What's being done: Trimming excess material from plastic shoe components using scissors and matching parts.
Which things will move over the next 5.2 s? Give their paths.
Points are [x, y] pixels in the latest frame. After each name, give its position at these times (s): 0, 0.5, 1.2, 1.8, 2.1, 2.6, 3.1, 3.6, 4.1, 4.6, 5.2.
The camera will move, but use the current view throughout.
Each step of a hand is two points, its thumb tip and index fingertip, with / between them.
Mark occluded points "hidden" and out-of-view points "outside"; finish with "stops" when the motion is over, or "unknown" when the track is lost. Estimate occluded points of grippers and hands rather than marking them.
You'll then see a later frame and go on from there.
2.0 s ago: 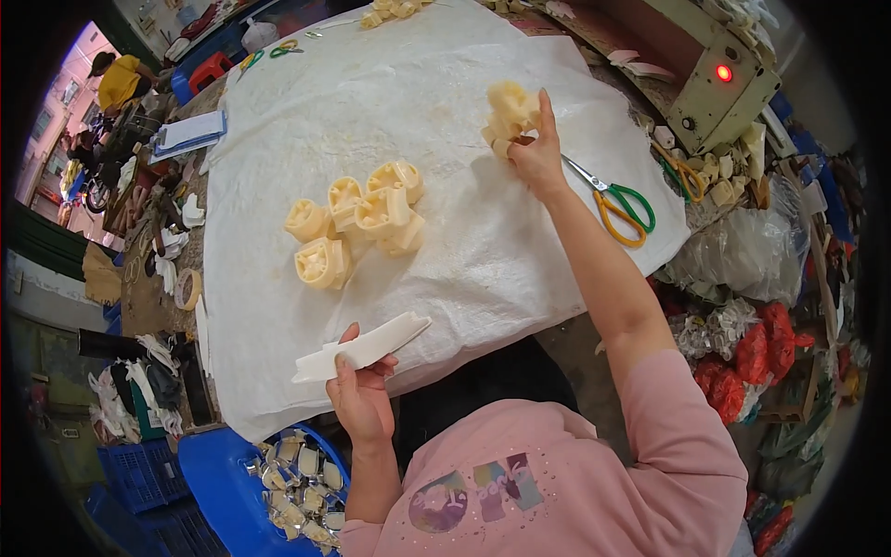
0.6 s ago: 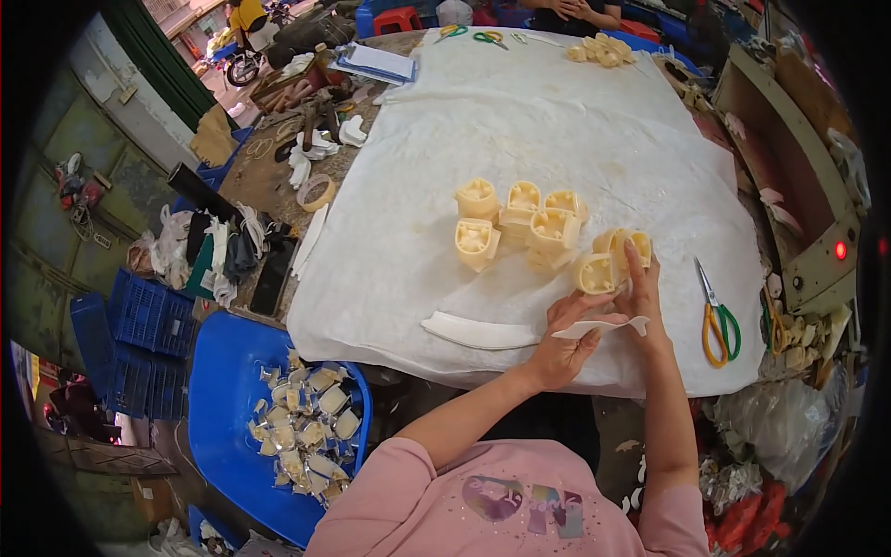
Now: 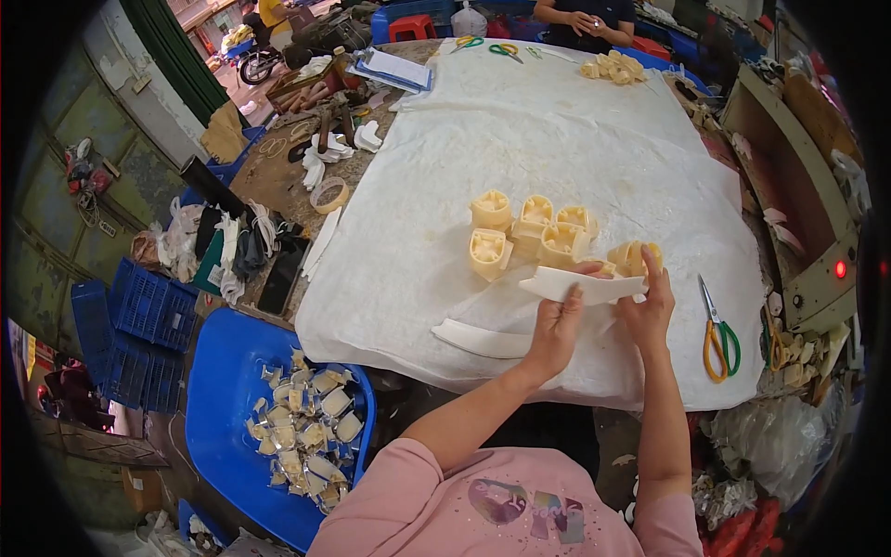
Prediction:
white and silver curved strip: [582, 287] [594, 304] [601, 324] [583, 310] [585, 321] [574, 323] [568, 324] [600, 306] [609, 301] [605, 293] [593, 274]
cream plastic shoe heel: [640, 258] [639, 258] [633, 257] [632, 258] [631, 256] [627, 254] [616, 251] [625, 252] [624, 247] [663, 270] [656, 276]
cream plastic shoe heel: [593, 269] [601, 293] [576, 294] [581, 294] [581, 299] [576, 296] [581, 303] hidden hidden hidden [578, 308]
cream plastic shoe heel: [618, 258] [614, 266] [610, 265] [610, 263] [610, 261] [607, 260] hidden hidden hidden [619, 274] [621, 279]
cream plastic shoe heel: hidden hidden hidden hidden hidden hidden hidden hidden hidden [647, 266] [636, 289]
left hand: [583, 290]/[600, 276] [594, 309]/[601, 306] [594, 326]/[586, 313] [590, 319]/[594, 299] [589, 329]/[589, 305] [580, 328]/[587, 310] [571, 323]/[580, 304] [587, 303]/[602, 279] [598, 299]/[598, 265] [599, 297]/[600, 268] [588, 278]/[597, 261]
right hand: [624, 287]/[643, 244] [626, 295]/[638, 244] [619, 288]/[632, 242] [614, 288]/[628, 243] [612, 286]/[625, 242] [613, 287]/[622, 240] [608, 287]/[607, 241] [606, 283]/[615, 240] [599, 278]/[623, 234] [644, 280]/[676, 256] [637, 307]/[646, 264]

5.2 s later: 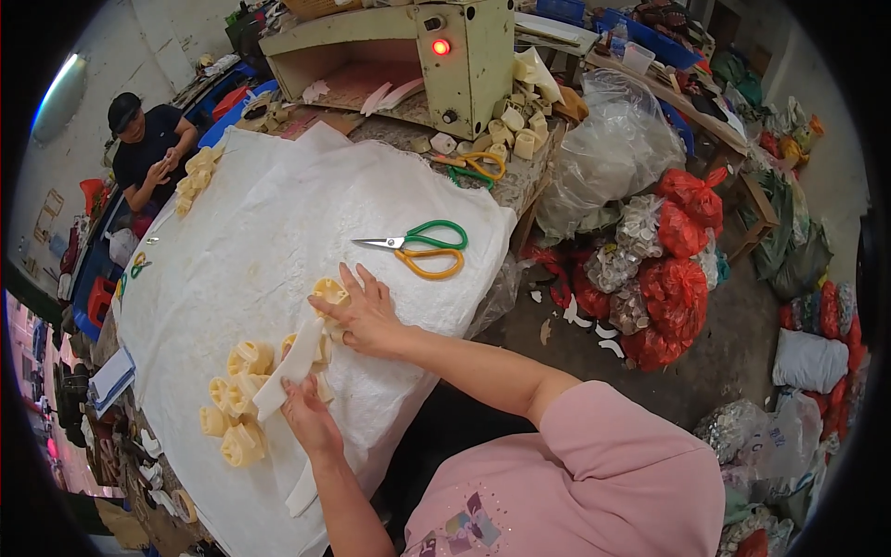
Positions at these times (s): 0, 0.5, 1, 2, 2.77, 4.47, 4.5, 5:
white and silver curved strip: [290, 369] [286, 369] [288, 376] [289, 401] [327, 449] [322, 455] [322, 455] [339, 460]
cream plastic shoe heel: [329, 294] [331, 296] [328, 295] [397, 392] [386, 368] [343, 448] [344, 448] [351, 448]
left hand: [287, 380]/[283, 356] [279, 379]/[281, 355] [278, 386]/[283, 363] [277, 415]/[290, 390] [314, 457]/[323, 433] [310, 478]/[315, 454] [310, 479]/[314, 457] [332, 468]/[336, 458]
right hand: [349, 326]/[312, 301] [358, 309]/[316, 300] [345, 310]/[312, 300] [417, 383]/[375, 374] [403, 374]/[373, 356] [364, 448]/[334, 447] [364, 448]/[335, 449] [382, 445]/[363, 450]

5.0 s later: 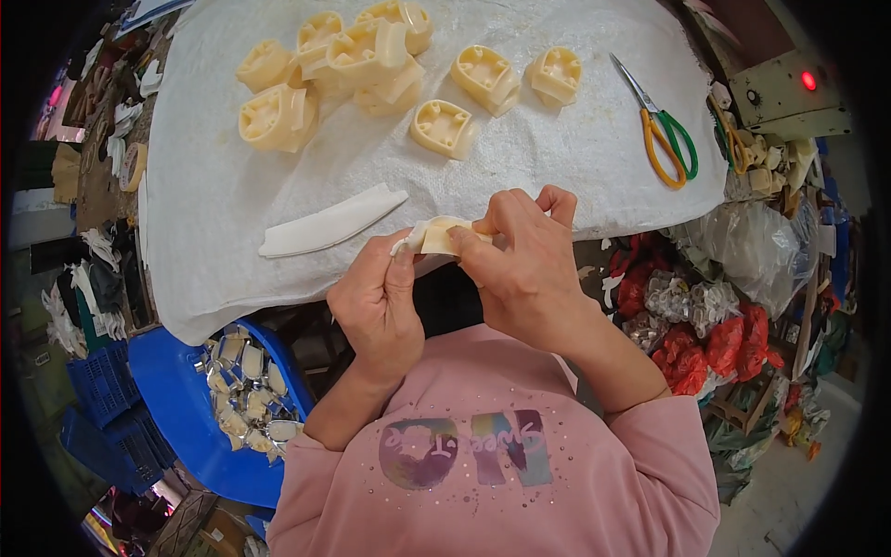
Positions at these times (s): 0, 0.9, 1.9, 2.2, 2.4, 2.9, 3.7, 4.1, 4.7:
white and silver curved strip: [415, 237] [432, 271] [446, 255] [449, 248] [452, 243] [452, 254] [443, 293] [473, 200] [500, 227]
cream plastic shoe heel: [447, 237] [451, 249] [461, 246] [462, 248] [466, 250] [467, 263] [458, 253] [431, 232] [466, 260]
left hand: [401, 243]/[411, 231] [421, 249]/[464, 219] [442, 276]/[437, 241] [455, 272]/[449, 250] [455, 264]/[450, 246] [466, 264]/[456, 259] [456, 281]/[453, 268] [423, 260]/[426, 259] [457, 285]/[452, 283]
right hand: [482, 264]/[462, 252] [473, 270]/[457, 258] [488, 265]/[467, 250] [489, 266]/[467, 249] [497, 265]/[470, 248] [499, 273]/[473, 264] [482, 277]/[461, 267] [475, 289]/[474, 221] [536, 221]/[507, 218]

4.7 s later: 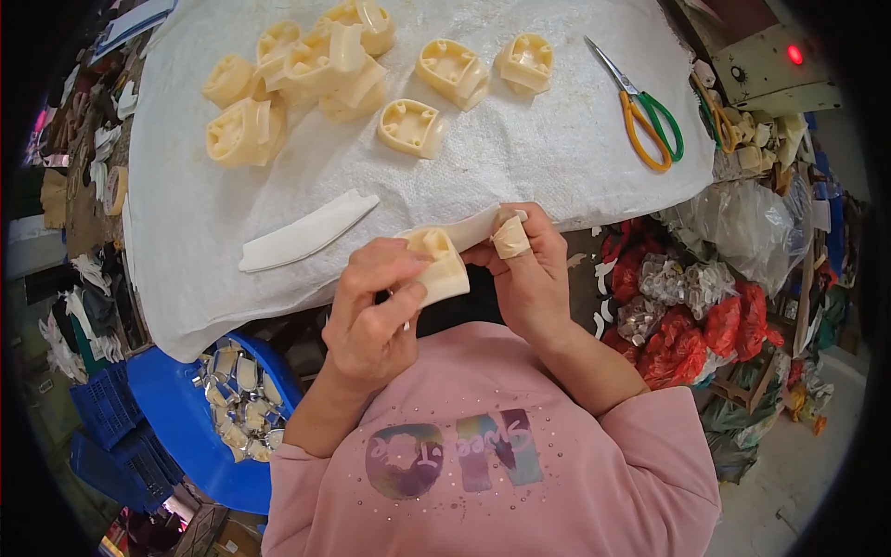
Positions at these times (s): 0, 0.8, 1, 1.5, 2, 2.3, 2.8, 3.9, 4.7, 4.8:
white and silver curved strip: [471, 227] [466, 234] [461, 239] [467, 248] [459, 240] [454, 235] [465, 215] hidden [448, 222] [446, 224]
cream plastic shoe heel: [436, 265] [444, 264] [443, 262] [440, 248] [454, 262] [444, 248] [453, 245] [471, 261] [450, 261] [447, 263]
left hand: [430, 291]/[422, 291] [437, 295]/[442, 294] [436, 292]/[446, 286] [420, 275]/[430, 271] [434, 284]/[442, 291] [435, 267]/[425, 265] [446, 248]/[433, 239] [462, 253]/[451, 242] [431, 251]/[447, 194] [433, 254]/[442, 194]
right hand: [509, 218]/[480, 216] [510, 229]/[482, 230] [495, 249]/[468, 247] [477, 252]/[452, 240] [463, 280]/[431, 209] [462, 223]/[448, 167] [466, 235]/[464, 218] [473, 232]/[486, 228] [454, 292]/[459, 202] [451, 294]/[458, 199]

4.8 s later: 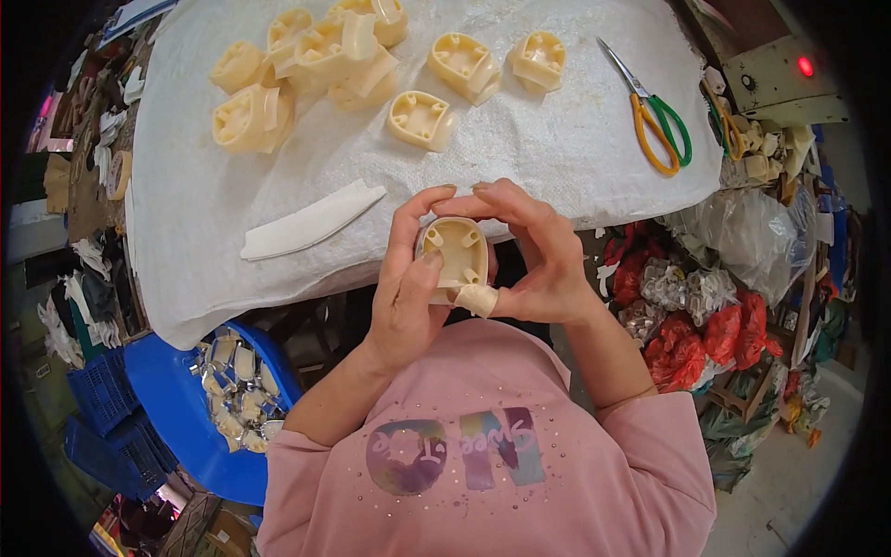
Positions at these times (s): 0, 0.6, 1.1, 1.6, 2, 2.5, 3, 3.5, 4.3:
white and silver curved strip: [454, 217] [447, 226] [439, 217] [431, 208] [437, 220] [414, 194] [447, 224] [426, 292] [453, 280]
cream plastic shoe heel: [454, 256] [448, 267] [462, 279] [428, 248] [432, 255] [420, 238] [433, 231] [450, 260] [450, 246]
left hand: [440, 247]/[450, 187] [426, 232]/[441, 183] [421, 236]/[442, 182] [386, 210]/[402, 167] [383, 218]/[416, 204] [324, 211]/[405, 170] [466, 279]/[409, 178] [440, 279]/[446, 205] [467, 261]/[430, 216]
right hand: [456, 288]/[469, 191] [455, 271]/[448, 199] [448, 244]/[432, 243] [449, 250]/[427, 187] [450, 256]/[422, 197] [487, 213]/[435, 169] [450, 237]/[444, 200] [449, 218]/[448, 222] [467, 204]/[445, 208]

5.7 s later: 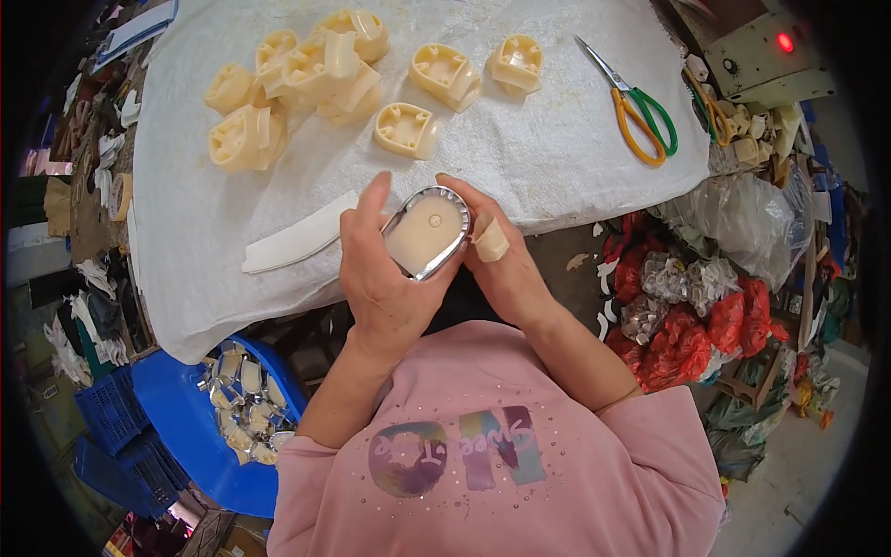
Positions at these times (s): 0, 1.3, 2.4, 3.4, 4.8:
white and silver curved strip: [451, 246] [373, 248] [447, 252] [433, 245] [435, 240]
cream plastic shoe heel: [425, 233] [395, 227] [431, 228] [442, 222] [445, 219]
scissors with green and yellow handles: [631, 99] [631, 99] [629, 99] [539, 268] [568, 268]
left hand: [451, 240]/[413, 186] [342, 221]/[391, 174] [461, 264]/[427, 194] [442, 251]/[446, 191] [426, 253]/[460, 194]
right hand: [464, 223]/[439, 183] [441, 260]/[444, 230] [650, 134]/[648, 101] [531, 313]/[502, 277] [557, 299]/[554, 247]

